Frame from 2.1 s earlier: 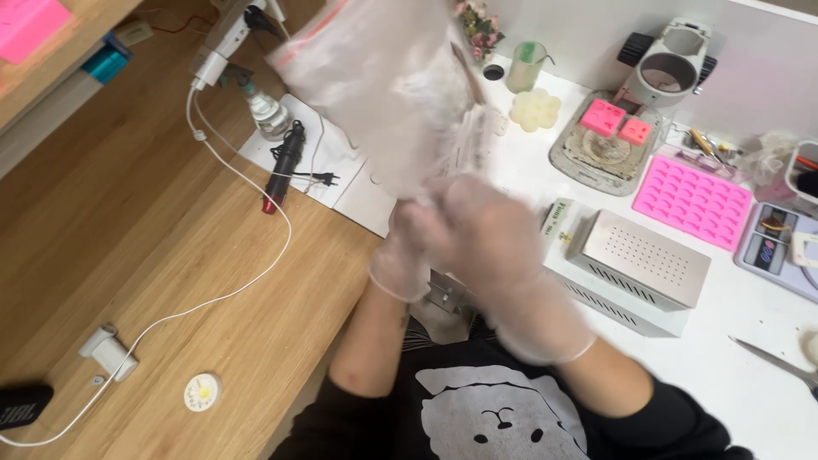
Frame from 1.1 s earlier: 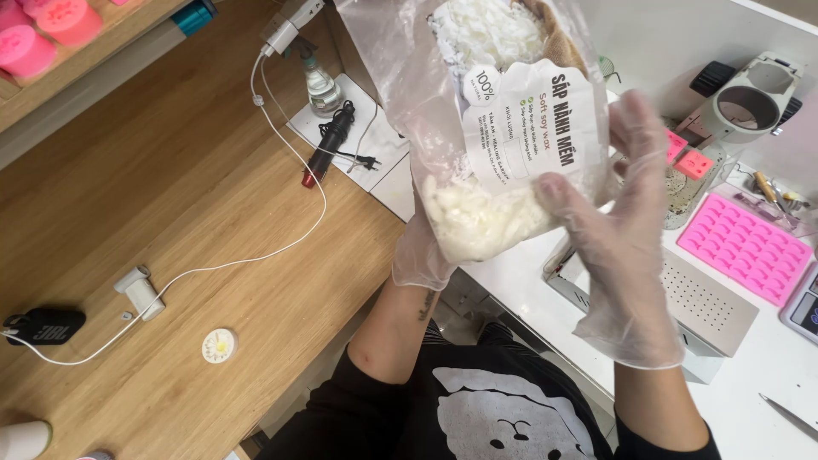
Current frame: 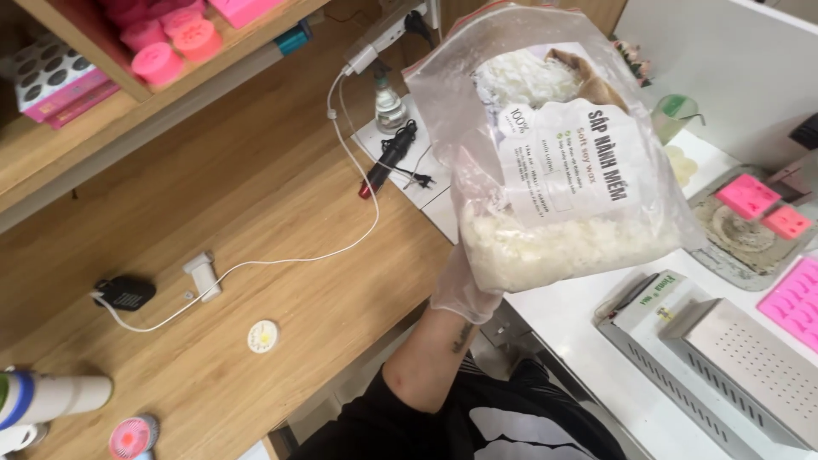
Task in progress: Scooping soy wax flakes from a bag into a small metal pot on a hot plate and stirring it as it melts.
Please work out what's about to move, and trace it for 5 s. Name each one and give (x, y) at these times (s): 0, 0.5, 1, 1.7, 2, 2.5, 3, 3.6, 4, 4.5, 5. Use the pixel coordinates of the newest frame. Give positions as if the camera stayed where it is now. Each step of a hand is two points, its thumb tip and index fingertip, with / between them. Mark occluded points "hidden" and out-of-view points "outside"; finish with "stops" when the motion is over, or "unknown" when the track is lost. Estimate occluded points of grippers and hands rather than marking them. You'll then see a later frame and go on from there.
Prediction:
clear zip bag of soy wax flakes: (550, 147) (563, 146) (589, 143) (608, 150) (580, 173) (556, 182) (542, 217) (433, 225) (362, 243) (350, 228) (349, 242)
left hand: (492, 226)/(484, 188) (441, 242)/(440, 221) (449, 251)/(453, 233) (455, 248)/(465, 233) (482, 247)/(497, 231) (528, 270)/(530, 247) (532, 288)/(529, 270) (440, 287)/(438, 272) (381, 277)/(374, 270) (372, 266)/(346, 260) (312, 227)/(287, 210)
right hand: (651, 216)/(711, 165) (648, 277)/(706, 222) (566, 304)/(600, 258) (578, 311)/(610, 299) (622, 254)/(622, 231) (582, 280)/(578, 259) (551, 298)/(557, 254) (462, 288)/(464, 276) (427, 282)/(434, 258) (574, 246)/(579, 246) (574, 263)/(571, 262)

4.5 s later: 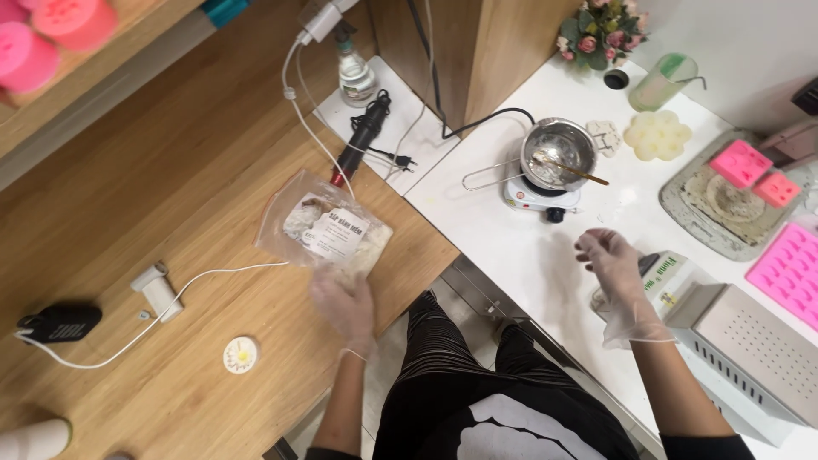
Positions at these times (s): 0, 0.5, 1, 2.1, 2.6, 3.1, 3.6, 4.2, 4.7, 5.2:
clear zip bag of soy wax flakes: (327, 230) (326, 238) (325, 230) (442, 253) (477, 251) (491, 247) (528, 237) (535, 243) (544, 237) (559, 238)
long gold spoon: (575, 171) (575, 171) (575, 171) (571, 166) (580, 183) (478, 251) (499, 242) (498, 251) (526, 244) (525, 241)
left hand: (357, 273)/(326, 266) (280, 227)/(249, 208) (283, 208)/(263, 207) (422, 242)/(433, 238) (465, 239)/(468, 239) (490, 240)/(499, 236) (522, 237)/(530, 240) (515, 252)/(521, 250) (521, 252)/(532, 248) (523, 251)/(556, 230)
right hand: (579, 239)/(583, 236) (582, 260)/(575, 256) (571, 274)/(564, 268) (594, 146)/(593, 150) (614, 183)/(605, 177) (507, 254)/(496, 251) (521, 254)/(516, 248) (523, 250)/(515, 252) (557, 247)/(550, 248) (549, 243)/(544, 246)

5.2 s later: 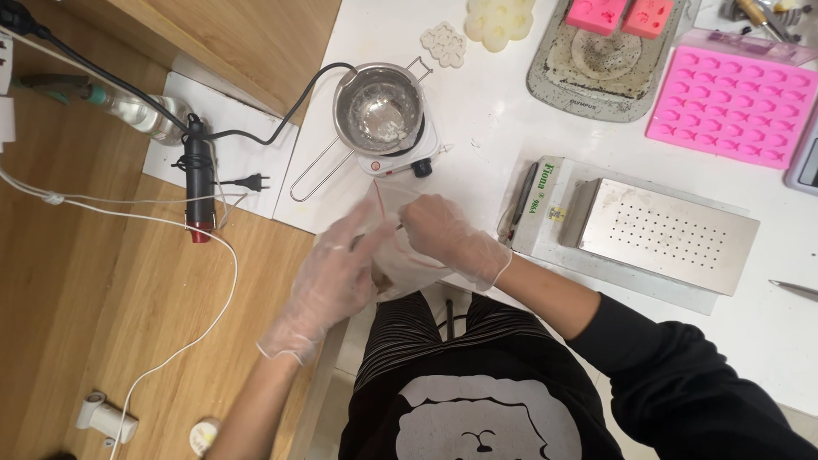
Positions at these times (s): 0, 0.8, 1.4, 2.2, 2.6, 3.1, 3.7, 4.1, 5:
clear zip bag of soy wax flakes: (396, 245) (387, 236) (360, 247) (389, 254) (397, 251) stops
long gold spoon: (397, 226) (417, 228) (431, 230) (405, 236) (422, 235) (419, 247) (414, 244) (409, 240) (419, 239)
left hand: (366, 275)/(387, 241) (330, 257)/(342, 265) (425, 260)/(405, 246) (400, 261)/(406, 224) (402, 266)/(410, 225) stops
right hand: (416, 226)/(413, 230) (430, 217)/(438, 223) (428, 236)/(436, 239) (417, 232)/(422, 238) (441, 228)/(441, 233) (442, 238)/(444, 244) (435, 235)/(437, 241) (423, 233)/(428, 239) (440, 240)/(442, 242)

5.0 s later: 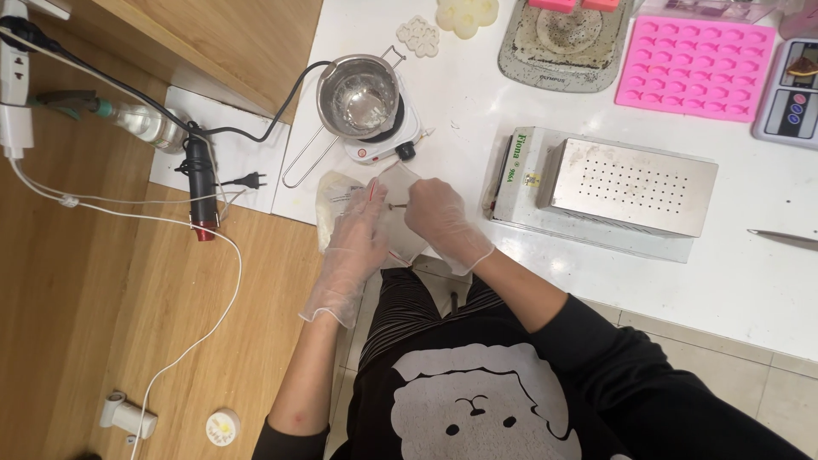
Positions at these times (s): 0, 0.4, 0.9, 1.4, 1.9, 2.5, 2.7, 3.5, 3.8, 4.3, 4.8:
clear zip bag of soy wax flakes: (374, 215) (375, 214) (339, 231) (323, 227) (314, 236) (250, 249) (251, 269) (214, 290) (178, 284) (175, 291) (212, 265)
long gold spoon: (397, 206) (389, 214) (357, 221) (320, 218) (318, 222) (275, 241) (279, 242) (242, 262) (216, 251) (204, 261) (279, 201)
left hand: (378, 230)/(384, 187) (377, 233)/(384, 187) (311, 249)/(315, 192) (299, 239)/(305, 185) (281, 262)/(296, 200) (218, 289)/(219, 215) (215, 299)/(221, 227) (191, 307)/(192, 244) (165, 310)/(155, 248) (145, 324)/(149, 254) (180, 288)/(165, 214)
right hand: (416, 204)/(419, 207) (403, 206)/(407, 214) (372, 225)/(373, 231) (338, 219)/(335, 215) (329, 218)/(332, 221) (313, 229)/(304, 229) (296, 235)/(296, 238) (257, 253)/(259, 255) (255, 247)/(250, 241) (234, 257)/(231, 252) (310, 202)/(305, 188)

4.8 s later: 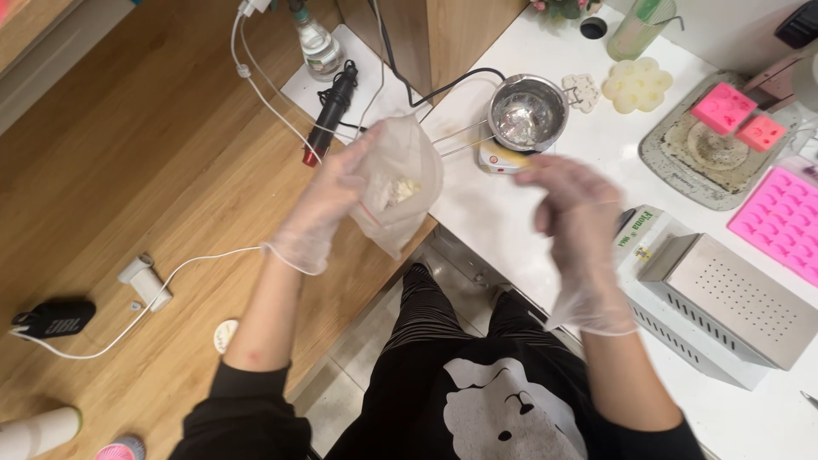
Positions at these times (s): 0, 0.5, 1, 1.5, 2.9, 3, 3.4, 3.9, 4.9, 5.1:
clear zip bag of soy wax flakes: (396, 187) (407, 200) (396, 195) (389, 201) (398, 221) (406, 221) (410, 201) (458, 168) (448, 178) (424, 197)
long gold spoon: (501, 158) (532, 132) (534, 120) (537, 130) hidden hidden hidden (503, 151) (470, 178) (477, 171)
left hand: (363, 192)/(385, 124) (364, 218)/(390, 155) (363, 217)/(384, 155) (358, 194)/(362, 170) (447, 198)/(456, 176) (462, 201)/(469, 178) (452, 172)/(457, 149) (450, 148)/(449, 126) (462, 171)/(459, 146) (466, 174)/(466, 151)
right hand: (537, 171)/(530, 159) (548, 137)/(548, 134) (550, 132)/(548, 127) (558, 136)/(555, 132) (429, 196)/(425, 201) (433, 196)/(428, 201) (463, 185)/(457, 188) (548, 138)/(540, 141) (479, 175)/(474, 174) (450, 181)/(450, 182)

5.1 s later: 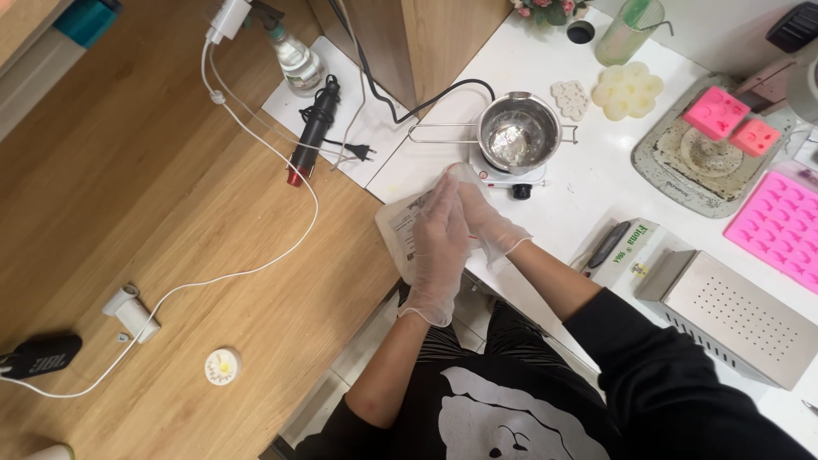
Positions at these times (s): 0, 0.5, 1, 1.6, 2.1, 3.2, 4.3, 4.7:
clear zip bag of soy wax flakes: (412, 224) (408, 217) (460, 175) (467, 169) (474, 183) (441, 200) (443, 179) (443, 183)
long gold spoon: (468, 187) (486, 168) (505, 147) (542, 144) (496, 167) (489, 185) (543, 139) (540, 144)
left hand: (456, 199)/(456, 174) (451, 186)/(446, 157) (457, 155)/(448, 126) (457, 157)/(444, 127) (477, 174)/(470, 131) (406, 241)/(410, 233) (416, 232)/(418, 219) (417, 233)/(419, 220)
right hand: (440, 194)/(440, 194) (447, 191)/(447, 190) (546, 133)/(539, 137) (572, 154)/(557, 142) (523, 160)/(513, 157) (512, 181)/(505, 181) (570, 150)/(557, 139) (566, 156)/(552, 144)

